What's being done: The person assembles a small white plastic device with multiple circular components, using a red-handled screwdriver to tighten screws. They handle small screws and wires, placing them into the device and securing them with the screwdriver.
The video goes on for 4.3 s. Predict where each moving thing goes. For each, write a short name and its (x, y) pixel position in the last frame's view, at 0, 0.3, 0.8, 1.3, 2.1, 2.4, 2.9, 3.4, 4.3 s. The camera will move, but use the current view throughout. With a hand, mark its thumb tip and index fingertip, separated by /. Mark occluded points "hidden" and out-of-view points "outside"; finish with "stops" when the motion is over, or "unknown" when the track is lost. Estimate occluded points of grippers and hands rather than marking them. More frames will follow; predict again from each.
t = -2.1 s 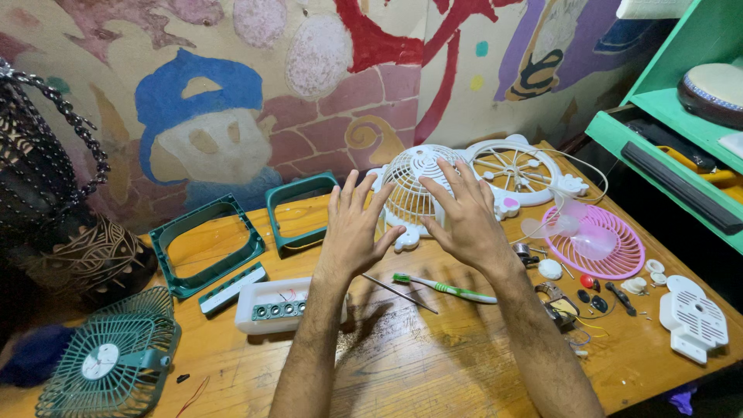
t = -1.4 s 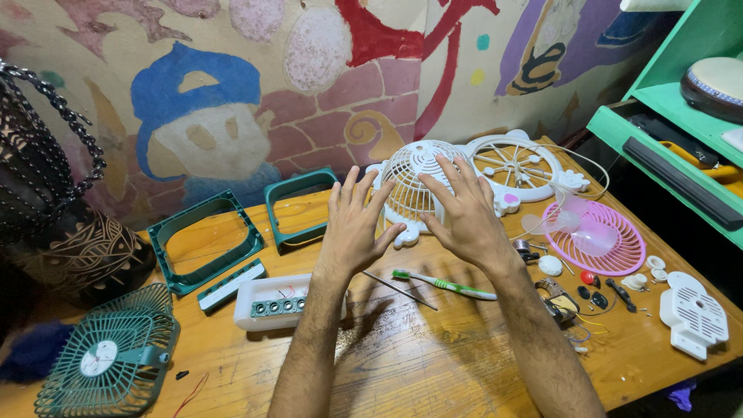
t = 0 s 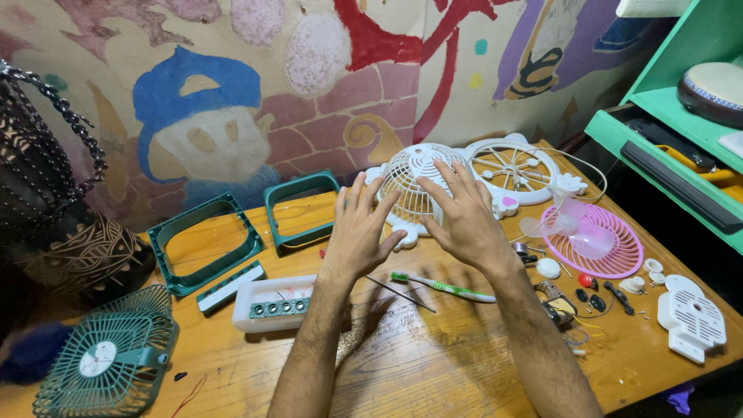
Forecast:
red-handled screwdriver: (378, 282) (378, 282) (378, 282) (378, 282) (378, 282) (378, 282) (378, 282) (369, 265) (352, 248)
white plastic fan base with green button panel: (286, 304) (286, 304) (286, 304) (286, 304) (279, 312) (293, 307) (299, 307) (300, 304) (304, 302)
left hand: (404, 235)/(397, 191) (405, 235)/(400, 190) (400, 247)/(394, 200) (318, 286)/(309, 258) (274, 314)/(266, 287) (280, 312)/(271, 292) (296, 321)/(288, 291) (335, 314)/(327, 290) (354, 289)/(349, 268)
right hand: (425, 221)/(420, 178) (425, 222)/(420, 180) (406, 237)/(398, 196) (344, 278)/(327, 240) (305, 292)/(289, 262) (325, 302)/(316, 280) (355, 256)/(350, 244) (361, 260)/(354, 254) (347, 217)/(341, 206)

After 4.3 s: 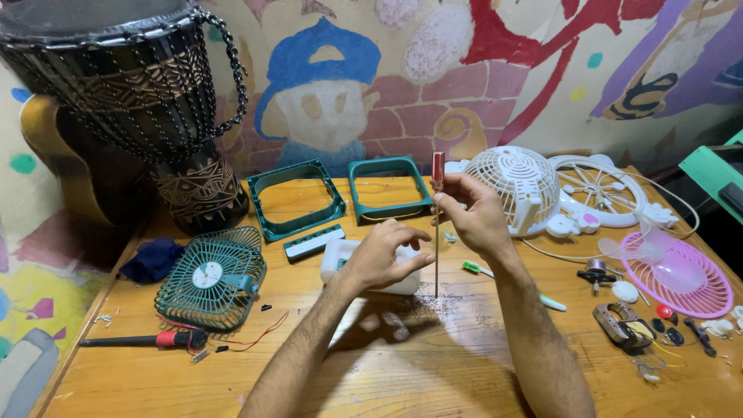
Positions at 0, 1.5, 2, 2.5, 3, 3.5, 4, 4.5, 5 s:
red-handled screwdriver: (438, 223) (433, 211) (434, 211) (435, 212) (433, 209) (425, 209) (417, 213) (419, 210) (428, 202)
left hand: (431, 260)/(427, 242) (425, 239)/(424, 232) (427, 240)/(427, 232) (428, 241)/(427, 233) (423, 244)/(422, 237) (416, 267)/(412, 258) (408, 279)/(409, 260) stops
right hand: (436, 195)/(432, 185) (439, 195)/(438, 176) (442, 195)/(441, 177) (443, 195)/(442, 178) (452, 177)/(439, 141) (454, 156)/(415, 165) (440, 168)/(414, 184) (427, 164)/(414, 173) (440, 150)/(428, 141)

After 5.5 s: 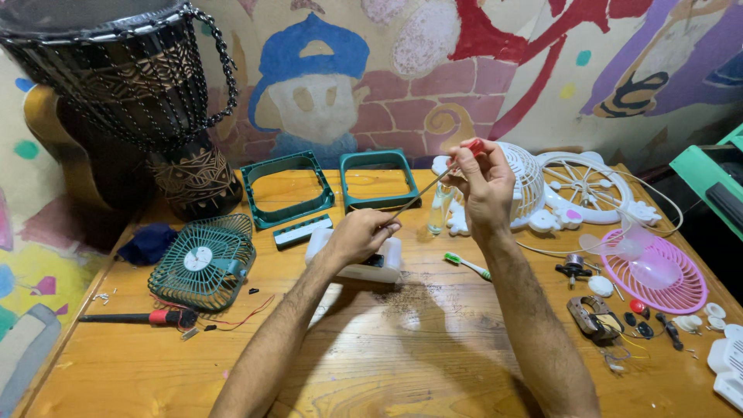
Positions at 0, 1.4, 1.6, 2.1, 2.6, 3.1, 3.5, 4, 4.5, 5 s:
red-handled screwdriver: (427, 189) (427, 257) (426, 260) (424, 262) (426, 263) (426, 259) (415, 254) stops
left hand: (399, 227)/(393, 228) (409, 244)/(408, 239) (408, 243)/(408, 240) (410, 242)/(407, 239) (410, 244)/(409, 240) (376, 244)/(374, 238) (314, 259)/(313, 250) (203, 275)/(202, 268) (83, 282)/(82, 280) (74, 297)/(71, 291)
right hand: (464, 151)/(463, 145) (435, 262)/(439, 257) (433, 264)/(437, 259) (432, 266)/(436, 263) (432, 269)/(438, 262) (404, 255)/(407, 243) (328, 261)/(327, 246) (228, 282)/(219, 266) (135, 298)/(126, 282) (114, 300)/(111, 293)

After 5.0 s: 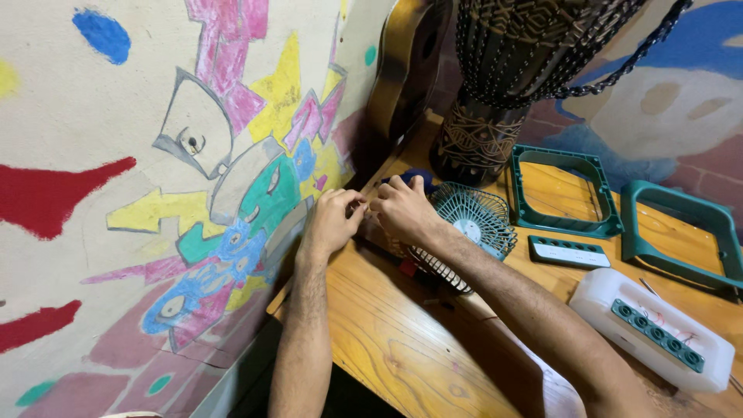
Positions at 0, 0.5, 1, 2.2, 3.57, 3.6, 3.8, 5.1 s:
white plastic fan base with green button panel: (652, 331) (652, 331) (652, 331) (652, 331) (652, 331) (652, 331) (652, 331) (638, 317)
small silver screw: hidden hidden hidden hidden (471, 222) (477, 223) (513, 225) hidden
left hand: (363, 205)/(362, 199) (352, 220)/(355, 204) (350, 222)/(354, 198) (351, 226)/(354, 203) (468, 226)/(468, 218) (474, 227)/(476, 219) (518, 236)/(523, 228) (593, 303)/(603, 285)
right hand: (379, 220)/(378, 212) (378, 212)/(374, 213) (376, 214)/(370, 209) (380, 214)/(380, 212) (472, 227)/(470, 223) (478, 228)/(475, 222) (516, 233)/(513, 225) (629, 297)/(623, 287)

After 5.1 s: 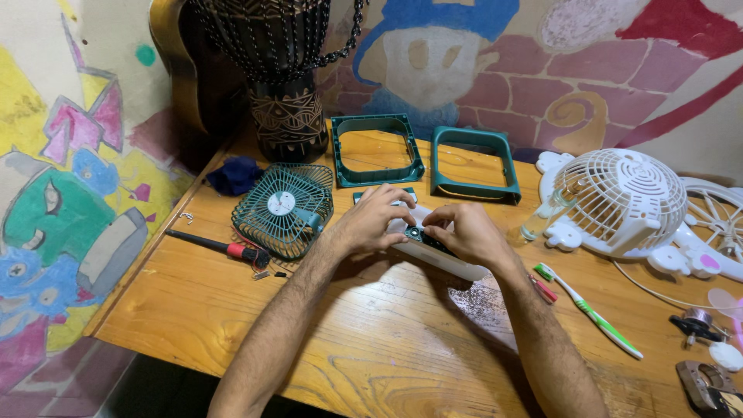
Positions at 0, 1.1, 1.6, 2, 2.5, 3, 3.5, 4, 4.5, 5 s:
right hand: (428, 231)/(426, 224) (419, 228)/(414, 222) (416, 239)/(411, 233) (414, 241)/(412, 230) (411, 241)/(412, 231) (411, 240)/(412, 227) (412, 240)/(414, 229) (399, 256)/(409, 231) (410, 238)/(410, 230) (411, 242)/(408, 229)

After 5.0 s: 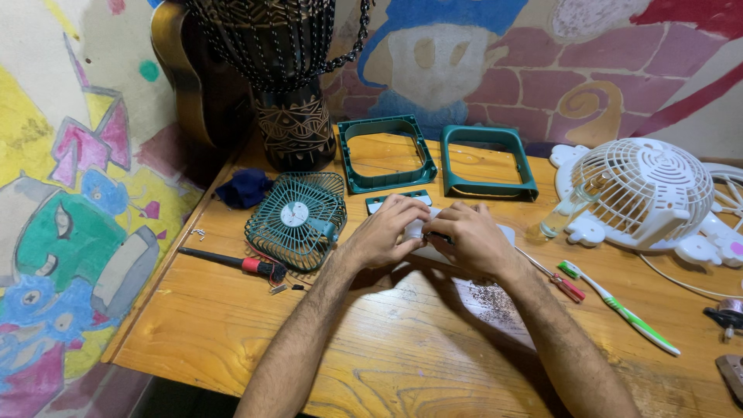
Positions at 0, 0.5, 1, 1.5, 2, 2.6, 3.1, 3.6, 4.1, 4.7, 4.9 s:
red-handled screwdriver: (526, 255) (526, 255) (526, 255) (526, 255) (526, 255) (526, 255) (526, 255) (526, 255) (526, 255) (526, 255) (539, 266)
left hand: (422, 246)/(429, 221) (422, 246)/(430, 209) (419, 246)/(430, 206) (420, 246)/(430, 206) (420, 245)/(428, 203) (421, 246)/(429, 204) (421, 247)/(430, 207) (426, 237)/(430, 210) (472, 253)/(476, 236) (542, 275)/(552, 260) (540, 271)/(550, 256)
right hand: (431, 246)/(426, 233) (426, 243)/(427, 237) (429, 244)/(427, 238) (427, 244)/(428, 238) (429, 245)/(427, 237) (428, 245)/(428, 239) (437, 243)/(427, 228) (458, 229)/(452, 221) (515, 238)/(511, 227) (559, 273)/(555, 258) (556, 277)/(556, 263)

